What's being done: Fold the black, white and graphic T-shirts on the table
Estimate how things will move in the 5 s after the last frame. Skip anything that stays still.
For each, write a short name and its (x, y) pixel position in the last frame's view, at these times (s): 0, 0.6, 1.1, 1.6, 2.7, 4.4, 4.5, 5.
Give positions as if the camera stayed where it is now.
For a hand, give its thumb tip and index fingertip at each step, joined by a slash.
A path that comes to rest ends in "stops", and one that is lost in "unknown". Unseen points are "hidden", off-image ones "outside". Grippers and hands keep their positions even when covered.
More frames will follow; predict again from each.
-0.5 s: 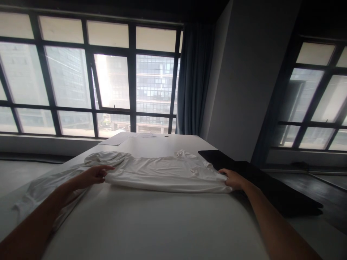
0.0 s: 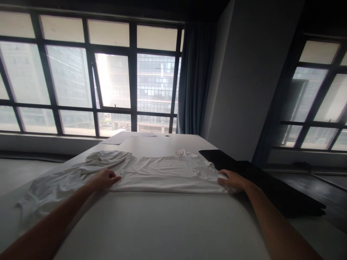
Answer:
white T-shirt: (168, 174) (165, 174) (166, 175) (162, 184) (161, 183) (156, 191) (154, 190) (163, 190)
left hand: (121, 177)/(114, 182) (118, 178)/(115, 177) (122, 179)/(124, 174) (118, 181)/(115, 181) (116, 177)/(115, 175) (125, 166)/(126, 165) (125, 164)/(125, 164) (119, 169)/(118, 169)
right hand: (220, 180)/(218, 172) (221, 182)/(215, 177) (208, 178)/(207, 173) (207, 175)/(209, 176) (208, 172)/(208, 166) (186, 160)/(184, 154) (188, 159)/(186, 157) (213, 177)/(207, 169)

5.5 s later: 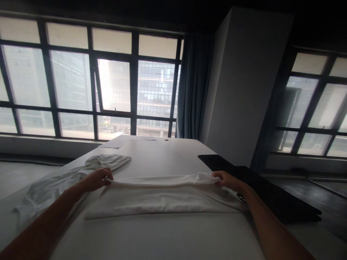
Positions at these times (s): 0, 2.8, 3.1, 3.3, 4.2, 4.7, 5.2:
white T-shirt: (164, 194) (145, 185) (154, 181) (156, 181) (171, 181) stops
left hand: (112, 183)/(111, 183) (118, 189)/(121, 184) (133, 190)/(138, 183) (140, 192)/(143, 192) (168, 208)/(163, 211) (169, 206)/(164, 210) (167, 217)/(166, 216)
right hand: (214, 186)/(214, 184) (163, 160)/(168, 159) (163, 156)/(166, 156) (159, 166)/(162, 164) (180, 191)/(181, 191) (189, 187)/(189, 187) (184, 215)/(181, 206)

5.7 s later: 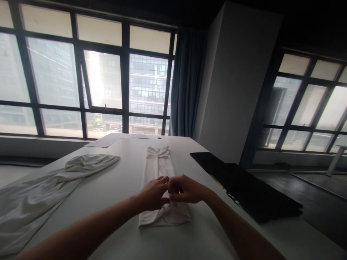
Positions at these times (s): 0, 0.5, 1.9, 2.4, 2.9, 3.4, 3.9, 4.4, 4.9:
white T-shirt: (160, 181) (162, 180) (160, 190) (159, 185) (159, 185) (159, 184) (159, 179) (159, 186) (160, 183)
left hand: (169, 200)/(173, 195) (164, 208)/(170, 204) unknown
right hand: (170, 201)/(170, 195) (175, 189)/(175, 185) (178, 200)/(176, 199) (170, 188)/(169, 182) (175, 191)/(175, 191) (161, 189)/(166, 179) (157, 191)/(158, 180) (181, 189)/(172, 179) (179, 194)/(174, 191)

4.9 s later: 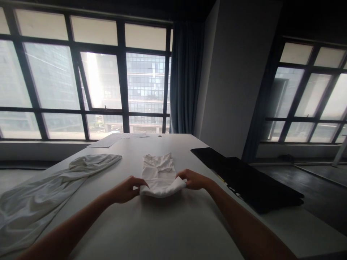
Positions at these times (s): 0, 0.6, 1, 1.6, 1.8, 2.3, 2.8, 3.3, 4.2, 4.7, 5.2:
white T-shirt: (160, 178) (158, 192) stops
left hand: (145, 192)/(149, 193) (148, 178)/(146, 176) (137, 176)/(138, 164) (150, 183)/(145, 173) (141, 177)/(137, 174) (142, 174)/(141, 172) (143, 166)/(144, 169) (138, 172)/(139, 174) (136, 172)/(138, 169) (158, 184)/(158, 175) (148, 185)/(141, 172)
right hand: (180, 189)/(175, 186) (165, 176)/(167, 170) (172, 178)/(168, 171) (166, 176)/(167, 170) (167, 174)/(169, 168) (167, 176)/(164, 170) (169, 172)/(166, 169) (167, 176)/(166, 172) (167, 177)/(166, 166) (159, 184)/(158, 174) (166, 178)/(172, 171)

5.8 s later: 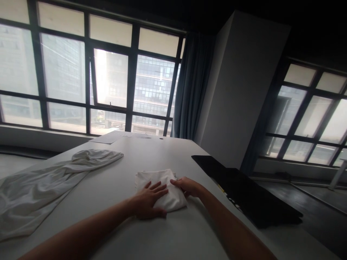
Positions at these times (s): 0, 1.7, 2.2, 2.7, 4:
white T-shirt: (161, 191) (185, 157) (194, 159) (203, 161) (204, 160)
left hand: (167, 216)/(172, 190) (148, 182)/(145, 175) unknown
right hand: (169, 180)/(172, 188) (193, 144)/(194, 143) unknown

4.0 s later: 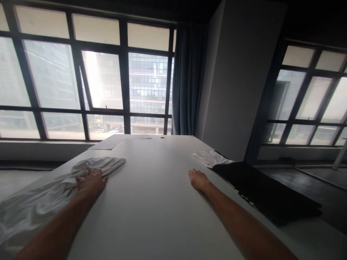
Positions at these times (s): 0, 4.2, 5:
white T-shirt: (53, 192) (142, 201) (144, 208)
left hand: (107, 176)/(103, 171) (130, 178)/(122, 175) (138, 190)/(147, 188)
right hand: (191, 177)/(189, 177) (173, 190)/(171, 187) (197, 173)/(192, 171)

